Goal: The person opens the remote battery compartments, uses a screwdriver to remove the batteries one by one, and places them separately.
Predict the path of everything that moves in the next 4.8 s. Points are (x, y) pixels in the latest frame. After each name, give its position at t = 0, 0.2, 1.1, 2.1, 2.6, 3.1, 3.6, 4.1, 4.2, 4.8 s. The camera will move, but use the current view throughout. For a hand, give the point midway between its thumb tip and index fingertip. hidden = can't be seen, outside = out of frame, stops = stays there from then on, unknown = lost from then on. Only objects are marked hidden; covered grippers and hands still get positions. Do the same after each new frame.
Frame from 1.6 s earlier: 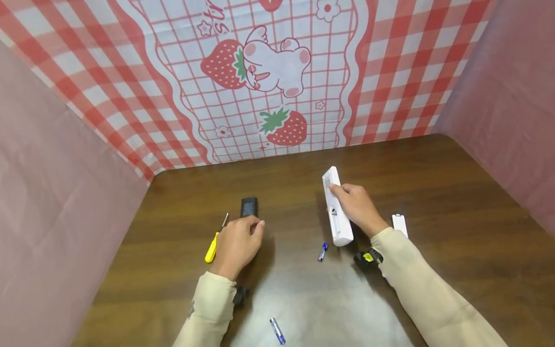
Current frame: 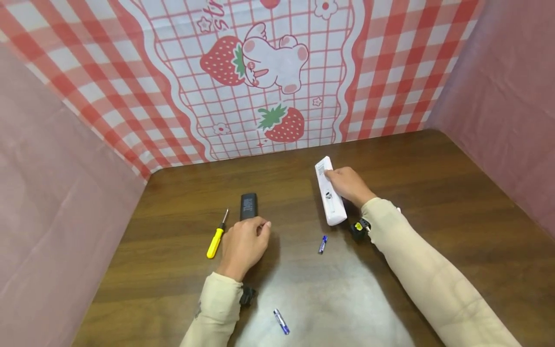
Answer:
left hand: (274, 224) (274, 224) (276, 225) (276, 226) (276, 225) (275, 225) (274, 224) (271, 223) (269, 223) (262, 219)
right hand: (331, 177) (329, 178) (325, 183) (335, 187) (338, 186) (337, 186) (333, 186) (317, 191) (314, 191) (300, 199)

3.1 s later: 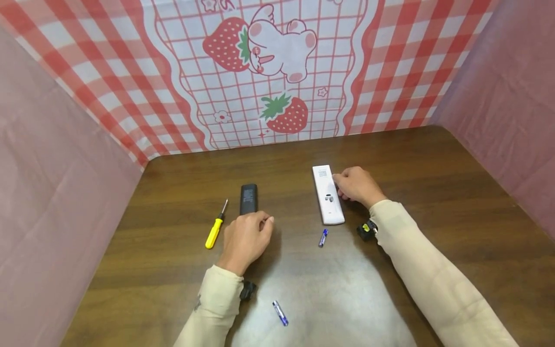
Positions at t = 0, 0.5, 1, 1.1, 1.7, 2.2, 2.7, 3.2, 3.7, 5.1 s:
left hand: (277, 218) (276, 218) (273, 216) (271, 216) (264, 212) (260, 209) (253, 207) (246, 206) (245, 206) (242, 207)
right hand: (340, 181) (336, 180) (320, 184) (317, 185) (303, 193) (291, 198) (280, 206) (270, 212) (262, 211) (251, 212)

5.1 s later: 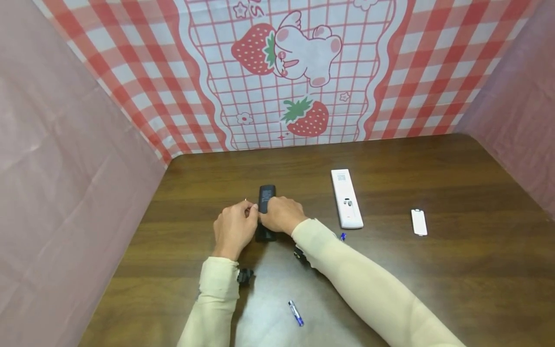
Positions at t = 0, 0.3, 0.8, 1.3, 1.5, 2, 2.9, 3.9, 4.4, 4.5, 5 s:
black remote control: (266, 212) (266, 212) (265, 212) (268, 214) (268, 215) (272, 213) (292, 201) (308, 198) (313, 195) stops
black battery cover: (265, 233) (265, 233) (265, 233) (269, 235) (270, 235) (274, 234) (294, 222) (311, 218) (316, 216) stops
left hand: (261, 206) (260, 206) (258, 205) (259, 204) (260, 205) (259, 205) (261, 207) (266, 207) (286, 208) (294, 208) (312, 190)
right hand: (270, 212) (268, 213) (268, 214) (269, 216) (271, 218) (276, 217) (296, 204) (312, 200) (317, 197) stops

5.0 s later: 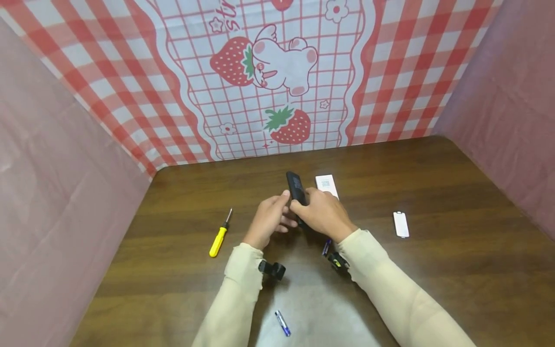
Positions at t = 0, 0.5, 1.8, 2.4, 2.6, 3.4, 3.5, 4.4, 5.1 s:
black remote control: (298, 200) (297, 197) (292, 203) (291, 200) (290, 201) (288, 202) (287, 202) (284, 206) (285, 207)
black battery cover: (302, 221) hidden (298, 221) (298, 220) (297, 221) (294, 222) (293, 223) (287, 226) (287, 227)
left hand: (295, 196) (300, 186) (298, 186) (298, 183) (297, 182) (293, 182) (292, 182) (289, 185) (290, 186)
right hand: (301, 201) (303, 197) (303, 195) (297, 195) (296, 198) (292, 201) (291, 202) (287, 208) (286, 206)

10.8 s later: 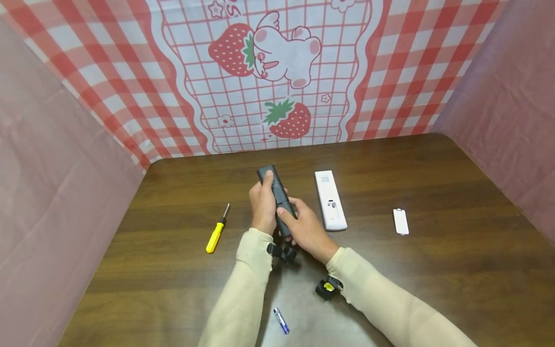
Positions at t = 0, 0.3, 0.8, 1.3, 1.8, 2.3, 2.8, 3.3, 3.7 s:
black remote control: (277, 200) (274, 198) (272, 196) (271, 196) stops
left hand: (279, 177) (274, 174) (272, 173) (271, 174) (270, 173) (269, 174) stops
right hand: (286, 204) (283, 213) (282, 218) (284, 217) (283, 217) (284, 216) (287, 217) (289, 219) (291, 221)

